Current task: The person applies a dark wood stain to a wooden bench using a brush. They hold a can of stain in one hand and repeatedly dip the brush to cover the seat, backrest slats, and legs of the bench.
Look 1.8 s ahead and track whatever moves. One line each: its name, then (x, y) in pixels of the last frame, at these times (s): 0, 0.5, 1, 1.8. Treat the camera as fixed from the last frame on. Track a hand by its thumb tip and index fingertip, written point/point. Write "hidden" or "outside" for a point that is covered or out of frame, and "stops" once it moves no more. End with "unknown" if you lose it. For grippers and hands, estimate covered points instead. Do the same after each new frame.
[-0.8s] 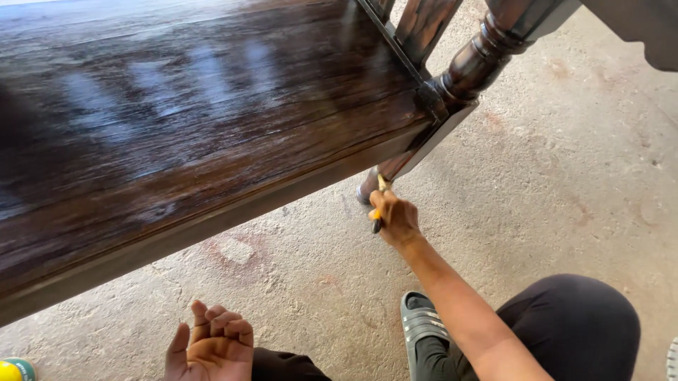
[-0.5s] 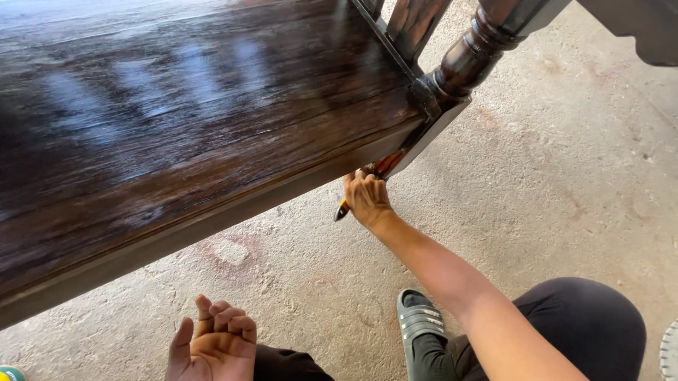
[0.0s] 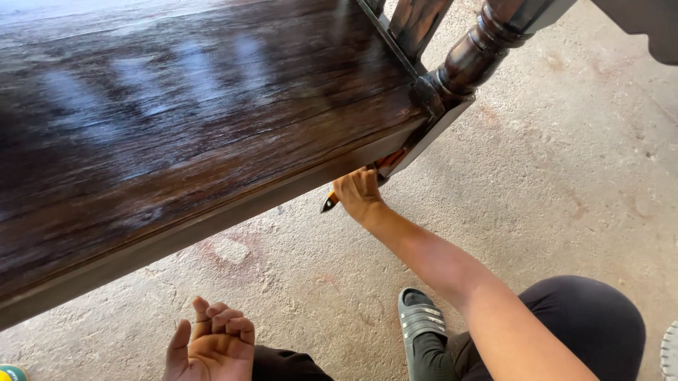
left hand: (181, 321)/(197, 302) (175, 326)/(192, 306) (157, 340)/(169, 323) (116, 360)/(135, 356)

